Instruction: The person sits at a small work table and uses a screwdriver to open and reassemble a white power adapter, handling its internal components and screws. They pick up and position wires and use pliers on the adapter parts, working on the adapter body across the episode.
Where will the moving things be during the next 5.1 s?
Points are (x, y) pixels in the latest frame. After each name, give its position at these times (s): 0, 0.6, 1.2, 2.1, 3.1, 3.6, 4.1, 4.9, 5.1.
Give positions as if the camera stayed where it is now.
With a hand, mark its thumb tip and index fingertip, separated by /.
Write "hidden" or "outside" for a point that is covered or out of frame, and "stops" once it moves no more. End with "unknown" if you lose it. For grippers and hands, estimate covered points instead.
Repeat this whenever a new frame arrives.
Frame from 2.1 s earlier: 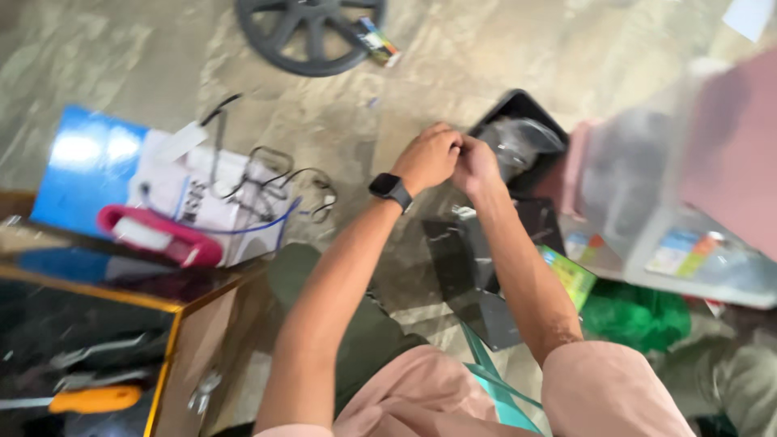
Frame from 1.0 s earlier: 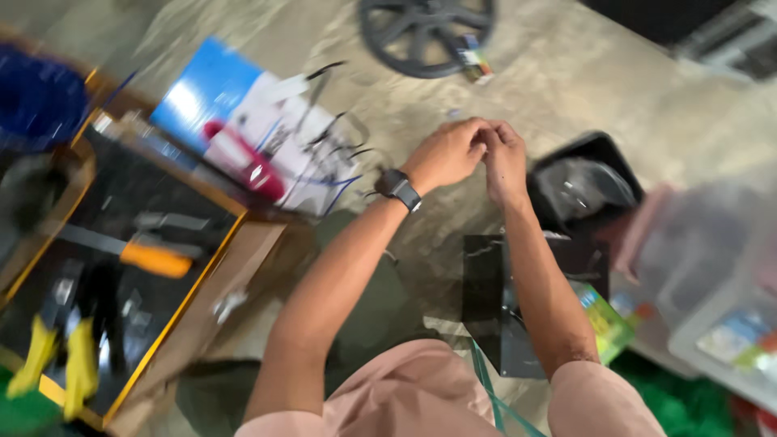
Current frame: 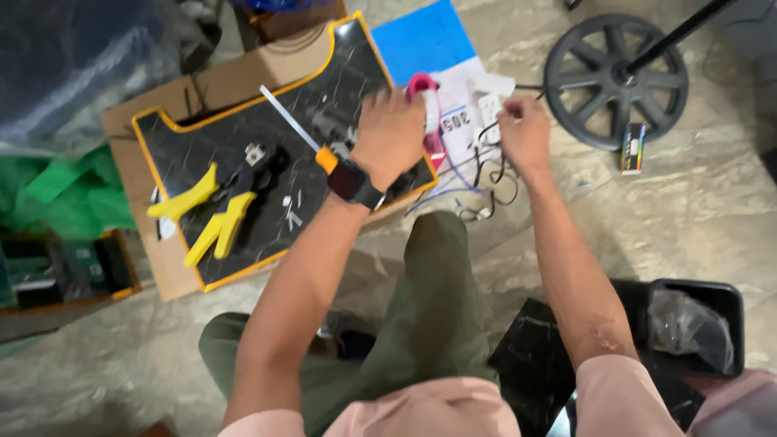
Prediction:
white power outlets with black cords: (492, 86) (496, 116) (531, 87) (612, 115) (483, 16) (444, 63) outside (433, 49) (433, 49)
left hand: (417, 127)/(421, 102) (407, 120)/(409, 114) (419, 114)/(406, 107) (560, 44)/(565, 45) (537, 55)/(539, 46) (479, 25)/(488, 31) outside (411, 25)/(414, 18) (388, 29)/(394, 20)
right hand: (496, 103)/(505, 95) (471, 132)/(482, 117) (516, 90)/(523, 84) (607, 128)/(605, 100) (560, 147)/(545, 153) (516, 123)/(506, 129) (459, 81)/(458, 69) (448, 75)/(448, 70) (433, 67)/(430, 65)

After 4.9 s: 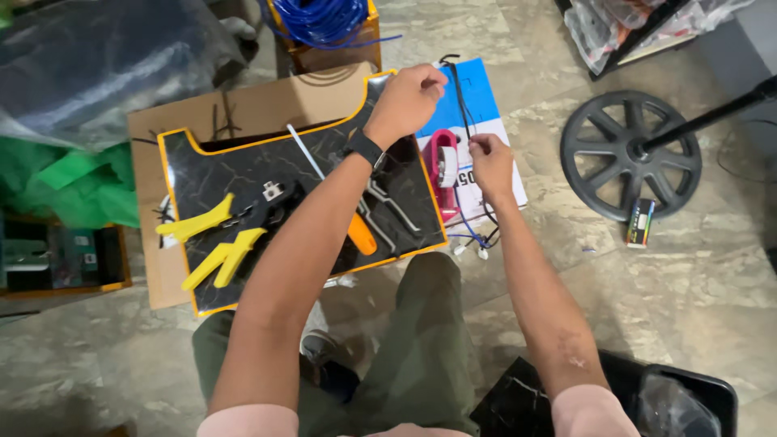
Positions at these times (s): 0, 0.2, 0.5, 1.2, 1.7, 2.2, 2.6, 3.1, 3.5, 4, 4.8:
yellow-handled crimping tools: (228, 233) (228, 233) (228, 233) (255, 215) (250, 210) (368, 165) (538, 149) (506, 170) (491, 176) (471, 217) (471, 217)
orange-handled screwdriver: (353, 225) (353, 225) (353, 225) (353, 225) (354, 196) stops
left hand: (442, 84)/(446, 78) (419, 86)/(426, 79) (333, 108)/(334, 97) (292, 228)/(263, 167) (285, 222)/(245, 158) (386, 151)/(355, 103) (446, 139)/(439, 112) (419, 185)/(413, 170) (414, 184)/(406, 178) (380, 166)/(382, 153) (162, 220)/(166, 216)
right hand: (470, 133)/(470, 127) (457, 126)/(454, 123) (379, 185)/(393, 163) (394, 176)/(392, 152) (367, 189)/(369, 169) (402, 149)/(365, 127) (534, 143)/(512, 131) (483, 173)/(502, 159) (463, 182)/(505, 150) (451, 142)/(463, 124) (233, 207)/(229, 194)

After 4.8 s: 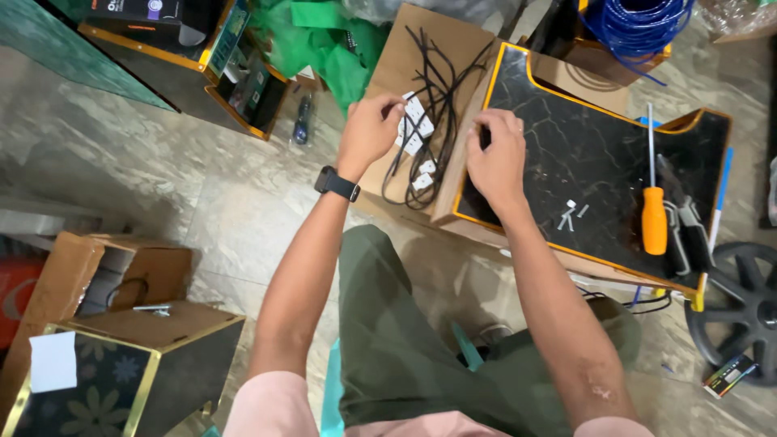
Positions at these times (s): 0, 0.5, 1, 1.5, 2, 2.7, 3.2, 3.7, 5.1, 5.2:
orange-handled screwdriver: (653, 194) (653, 194) (653, 194) (653, 194) (653, 194) (653, 194) (653, 194) (640, 187) (722, 127) (721, 126)
white socket adapter: (413, 109) (413, 109) (413, 109) (434, 104) (466, 65) (510, 107) (560, 137) (587, 168) (580, 170) (579, 170)
left hand: (402, 105)/(403, 103) (417, 118)/(428, 118) (421, 113)/(429, 101) (412, 110)/(421, 95) (432, 90)/(427, 54) (429, 107)/(444, 77) (409, 88)/(414, 71) (542, 155)/(564, 126) (554, 171)/(567, 156) (552, 170)/(566, 155)
right hand: (469, 133)/(476, 120) (466, 156)/(487, 125) (455, 158)/(482, 124) (443, 145)/(472, 111) (442, 133)/(470, 103) (466, 106)/(479, 94) (528, 159)/(549, 118) (608, 208)/(626, 194) (664, 99)/(751, 53) (653, 99)/(750, 51)

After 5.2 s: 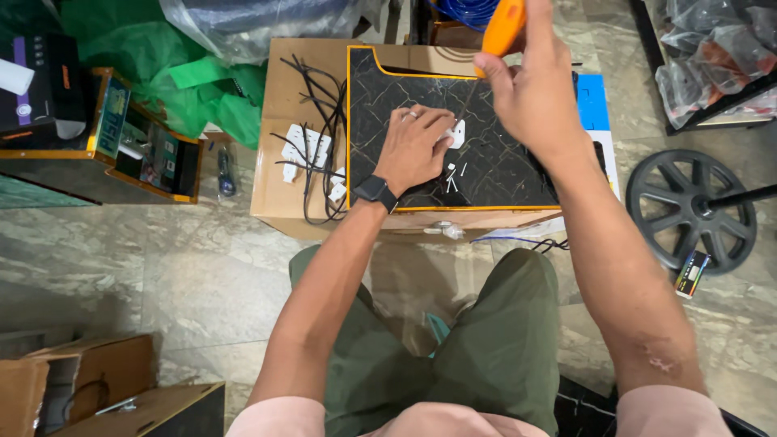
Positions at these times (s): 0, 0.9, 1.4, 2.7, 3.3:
orange-handled screwdriver: (488, 58) (494, 70) (494, 68) (507, 71) (483, 51)
left hand: (446, 142)/(452, 125) (444, 144)/(454, 121) (443, 143)/(451, 125) (465, 119)/(461, 108) (459, 117)/(457, 107)
right hand: (482, 53)/outside (500, 15)/(511, 1) (514, 19)/(516, 11) (455, 89)/(475, 62) (461, 91)/(459, 71)

